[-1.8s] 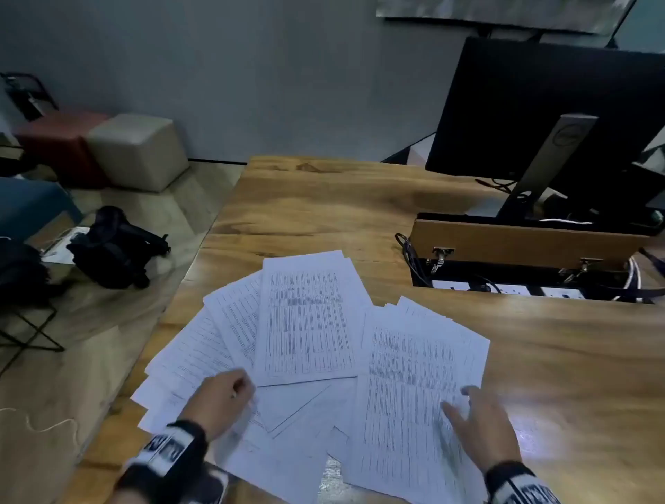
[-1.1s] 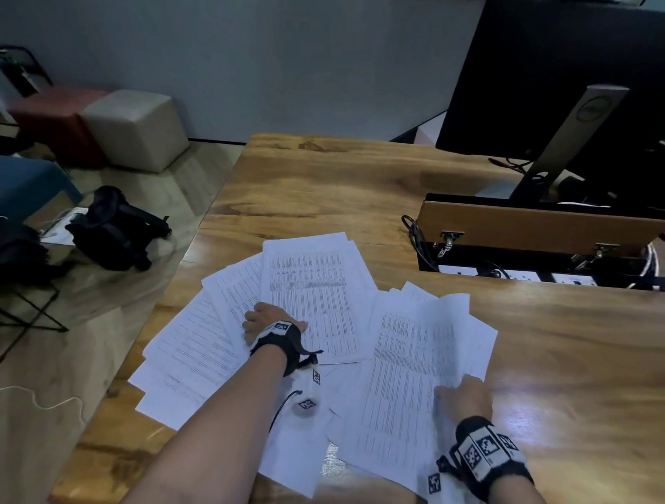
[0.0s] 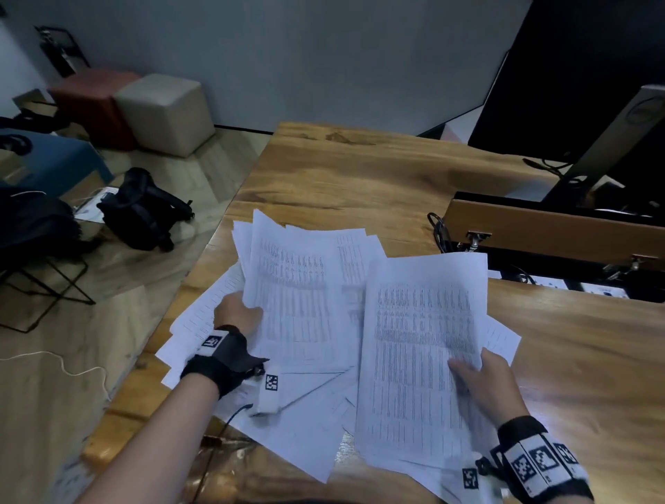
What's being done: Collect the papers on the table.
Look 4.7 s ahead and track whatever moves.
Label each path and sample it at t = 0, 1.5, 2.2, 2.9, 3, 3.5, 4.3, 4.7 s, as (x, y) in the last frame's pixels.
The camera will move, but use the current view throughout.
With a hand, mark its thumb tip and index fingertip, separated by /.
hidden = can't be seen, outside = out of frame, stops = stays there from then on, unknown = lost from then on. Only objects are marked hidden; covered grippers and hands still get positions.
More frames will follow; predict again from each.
stack of printed papers: (421, 358) (379, 302) (395, 336) (421, 324) (423, 323) (434, 317) (428, 318) (415, 309)
printed paper sheets: (297, 296) (306, 248) hidden hidden hidden hidden hidden hidden
printed paper sheets: hidden hidden (295, 291) (283, 317) (281, 316) (272, 348) (279, 348) (290, 307)
left hand: (252, 311)/(259, 309) (308, 311)/(304, 300) (294, 320)/(253, 292) (247, 290)/(243, 291) (249, 285)/(244, 284) (263, 287)/(265, 288) (273, 315)/(275, 303) (274, 311)/(268, 302)
right hand: (452, 360)/(454, 364) (414, 313)/(408, 307) (416, 351)/(415, 327) (442, 343)/(438, 323) (445, 341)/(441, 321) (459, 338)/(452, 316) (454, 337)/(448, 314) (442, 329)/(436, 303)

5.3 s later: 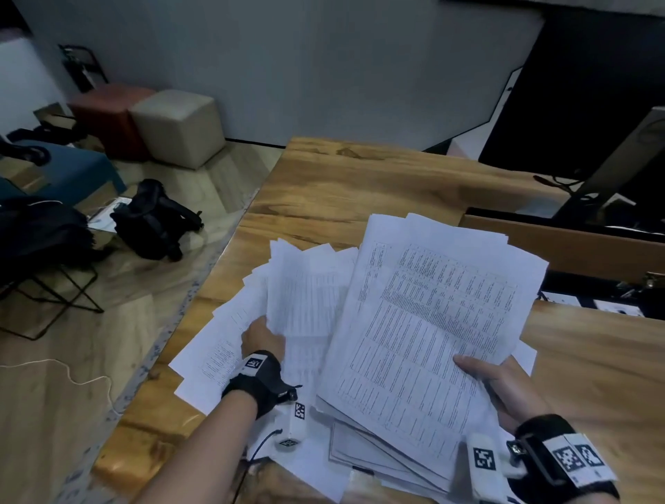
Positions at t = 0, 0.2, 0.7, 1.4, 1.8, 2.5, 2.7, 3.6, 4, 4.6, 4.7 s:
stack of printed papers: (431, 341) (433, 344) (441, 378) (390, 360) (401, 359) (407, 352) (407, 351) (407, 350) (466, 329) (384, 361) (389, 372)
printed paper sheets: (306, 317) (297, 310) (330, 269) hidden hidden hidden hidden hidden hidden hidden hidden
printed paper sheets: hidden hidden hidden (290, 302) (290, 302) (299, 305) (303, 309) (280, 297) (348, 278) hidden hidden
left hand: (274, 334)/(272, 323) (260, 314)/(266, 302) (269, 272)/(266, 255) (338, 319)/(331, 304) (304, 341)/(257, 334) (292, 336)/(264, 331) (283, 339)/(282, 337) (241, 304)/(244, 311) (290, 271)/(293, 253) (337, 334)/(325, 301) (331, 332)/(329, 313)
right hand: (454, 360)/(448, 333) (454, 362)/(449, 337) (446, 356)/(443, 338) (423, 365)/(418, 350) (435, 371)/(429, 351) (442, 369)/(438, 348) (443, 368)/(438, 349) (447, 367)/(442, 348) (442, 355)/(435, 335) (442, 335)/(418, 338) (422, 373)/(417, 356)

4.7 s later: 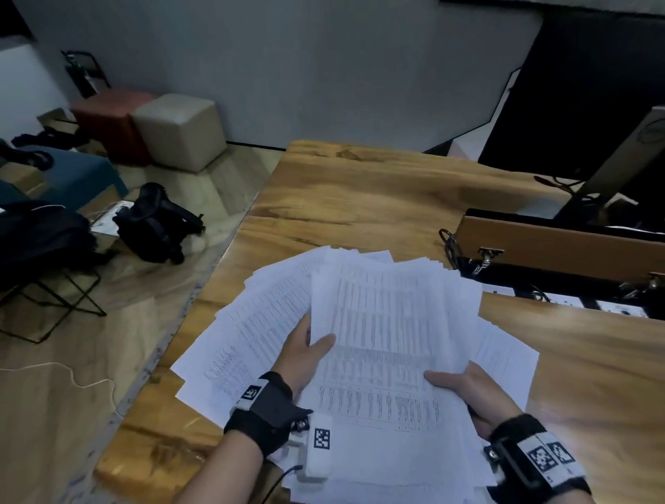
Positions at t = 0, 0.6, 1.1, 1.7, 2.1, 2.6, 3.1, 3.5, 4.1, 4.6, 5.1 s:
stack of printed papers: (390, 374) (403, 364) (399, 363) (401, 353) (404, 352) (405, 350) (406, 352) (449, 349) (398, 366) (415, 366) (414, 364)
printed paper sheets: (262, 327) (262, 327) (276, 324) (255, 346) (263, 341) (244, 332) (234, 296) (339, 317) hidden hidden hidden
left hand: (332, 335)/(330, 316) (300, 362)/(246, 359) (273, 357)/(238, 349) (273, 395)/(222, 389) (252, 383)/(232, 379) (212, 321)/(212, 327) (212, 257)/(211, 266) (305, 285)/(302, 266) (344, 317)/(345, 306) (303, 339)/(262, 319) (299, 338)/(257, 318)
right hand: (423, 376)/(417, 358) (437, 379)/(430, 362) (436, 377)/(428, 358) (437, 367)/(432, 344) (438, 364)/(432, 343) (440, 361)/(433, 342) (439, 359)/(433, 342) (421, 365)/(420, 351) (433, 369)/(424, 351) (449, 379)/(443, 356) (447, 376)/(439, 356)

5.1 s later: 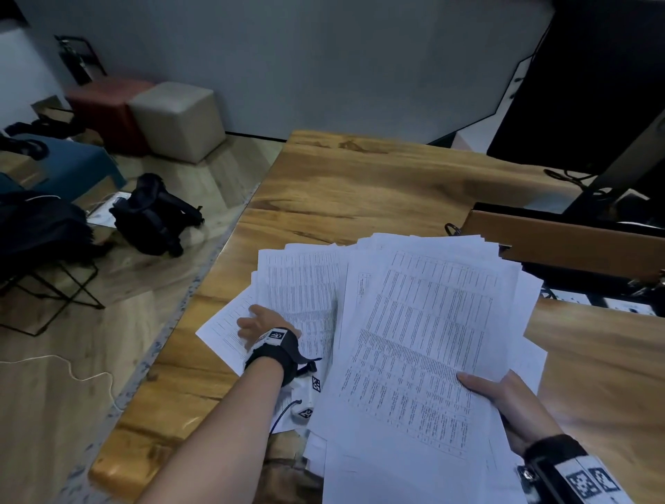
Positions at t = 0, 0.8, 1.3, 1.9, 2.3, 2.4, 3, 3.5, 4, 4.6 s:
stack of printed papers: (421, 364) (421, 362) (425, 362) (406, 354) (399, 360) (412, 356) (440, 368) (437, 372) (437, 371) (388, 371)
printed paper sheets: (301, 307) (301, 297) (296, 257) (377, 317) hidden hidden hidden hidden hidden hidden
printed paper sheets: hidden hidden (303, 291) (303, 291) (303, 291) (303, 291) (342, 297) (340, 310) (342, 257) (425, 380)
left hand: (301, 335)/(257, 314) (260, 298)/(261, 306) (245, 238)/(244, 253) (335, 321)/(328, 299) (353, 339)/(343, 309) (333, 320)/(324, 326) (349, 334)/(298, 330) (318, 328)/(314, 323) (265, 253)/(278, 237) (337, 341)/(330, 328)
right hand: (456, 377)/(447, 356) (454, 376)/(446, 354) (459, 375)/(454, 354) (428, 363)/(418, 341) (442, 358)/(431, 343) (450, 364)/(442, 346) (485, 388)/(477, 365) (479, 385)/(470, 364) (477, 382)/(470, 363) (428, 376)/(417, 358)

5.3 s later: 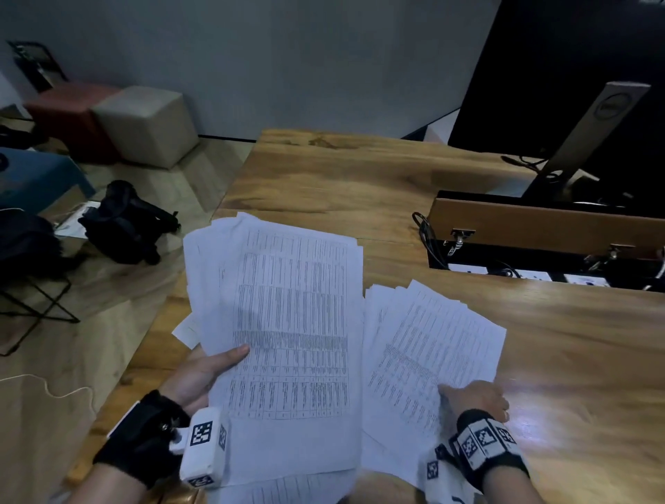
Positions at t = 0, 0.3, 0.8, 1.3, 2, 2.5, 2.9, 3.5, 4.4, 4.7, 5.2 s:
stack of printed papers: (286, 353) (285, 355) (277, 349) (320, 347) (279, 351) (256, 353) (237, 350) (198, 368) (210, 373) (216, 378) (260, 345)
printed paper sheets: (431, 364) (429, 363) (454, 313) (332, 342) hidden hidden hidden hidden hidden hidden hidden
printed paper sheets: hidden hidden hidden (432, 326) (432, 326) (402, 363) (347, 306) (305, 319) (301, 337) (304, 343) (373, 282)
left hand: (257, 351)/(263, 334) (258, 354)/(263, 339) (253, 339)/(257, 326) (281, 361)/(287, 342) (247, 356)/(251, 332) (212, 360)/(220, 342) (187, 363)/(201, 344) (145, 383)/(156, 373) (170, 393)/(178, 380) (177, 392)/(183, 378) (221, 353)/(225, 334)
right hand: (435, 388)/(480, 405) (458, 390)/(466, 394) (495, 321)/(499, 329) (369, 334)/(361, 329) (423, 357)/(466, 352) (436, 377)/(441, 380) (363, 313)/(361, 315) (339, 322)/(342, 323) (332, 319)/(327, 324) (315, 334)/(322, 304) (417, 282)/(415, 285)

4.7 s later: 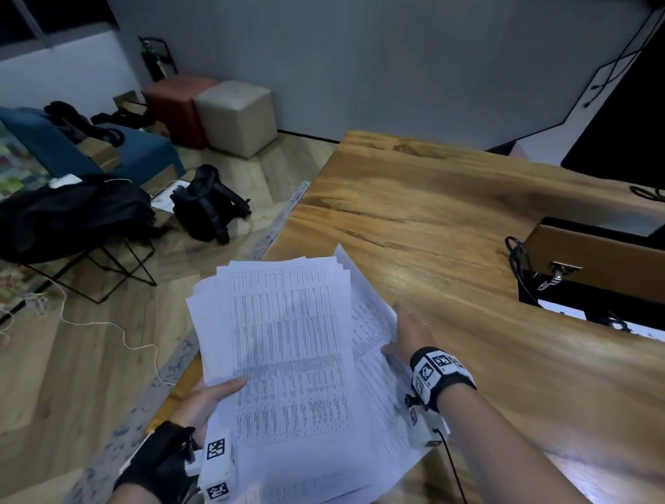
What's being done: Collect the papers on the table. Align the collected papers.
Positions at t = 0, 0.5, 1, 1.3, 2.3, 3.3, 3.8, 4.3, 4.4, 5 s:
stack of printed papers: (289, 374) (339, 352) (382, 372) (342, 360) (475, 273) (466, 307) (474, 310) (481, 280) (480, 300) (468, 311)
printed paper sheets: (379, 358) (484, 314) (650, 266) (443, 364) hidden hidden hidden hidden hidden hidden
left hand: (252, 380)/(259, 367) (304, 354)/(305, 333) (356, 368)/(357, 354) (350, 349)/(342, 350) (401, 299)/(398, 266) (413, 319)/(401, 276) (411, 294)/(391, 242) (425, 288)/(410, 255) (428, 284)/(411, 247) (433, 306)/(418, 263)
right hand: (384, 349)/(395, 318) (525, 320)/(523, 324) outside (487, 384)/(475, 360) (533, 317)/(535, 289) (527, 353)/(529, 319) (566, 343)/(564, 305) (536, 328)/(547, 292) (548, 328)/(557, 291) (504, 349)/(511, 312)

